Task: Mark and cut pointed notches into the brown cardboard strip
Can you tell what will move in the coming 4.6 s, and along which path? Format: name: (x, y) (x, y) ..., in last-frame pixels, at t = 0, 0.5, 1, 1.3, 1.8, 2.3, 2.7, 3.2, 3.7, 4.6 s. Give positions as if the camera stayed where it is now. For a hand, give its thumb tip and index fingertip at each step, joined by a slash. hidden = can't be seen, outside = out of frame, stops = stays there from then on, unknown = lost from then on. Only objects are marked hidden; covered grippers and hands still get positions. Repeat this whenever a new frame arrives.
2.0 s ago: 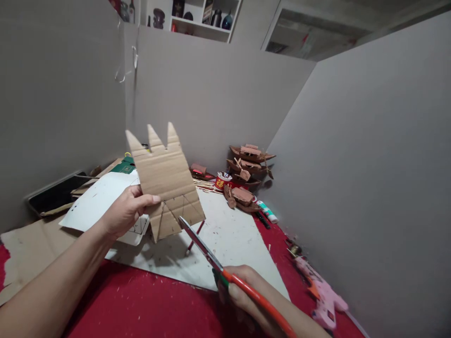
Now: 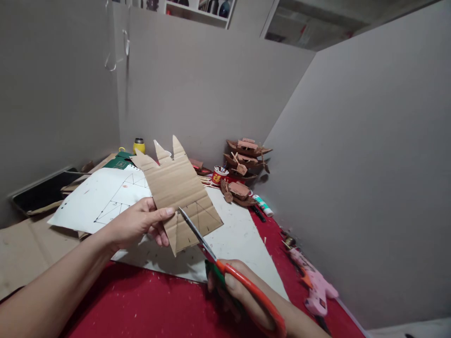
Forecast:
notched brown cardboard piece: (178, 192) (181, 192) (180, 192) (180, 191) (173, 180) (156, 168) (161, 172) (164, 181) (167, 187) (171, 190)
left hand: (180, 211)/(162, 226) (177, 212)/(163, 223) (178, 212)/(169, 220) (176, 213)/(175, 220) (170, 205)/(169, 212) (168, 197)/(166, 203) (171, 202)/(169, 205) (175, 203)/(165, 209) (180, 211)/(175, 212) (178, 209)/(170, 218)
right hand: (227, 276)/(213, 295) (224, 276)/(219, 307) (223, 278)/(228, 310) (222, 280)/(236, 320) (226, 280)/(222, 307) (226, 285)/(223, 298) (223, 287)/(225, 299) (209, 276)/(219, 293) (207, 273)/(216, 289) (204, 278)/(220, 290)

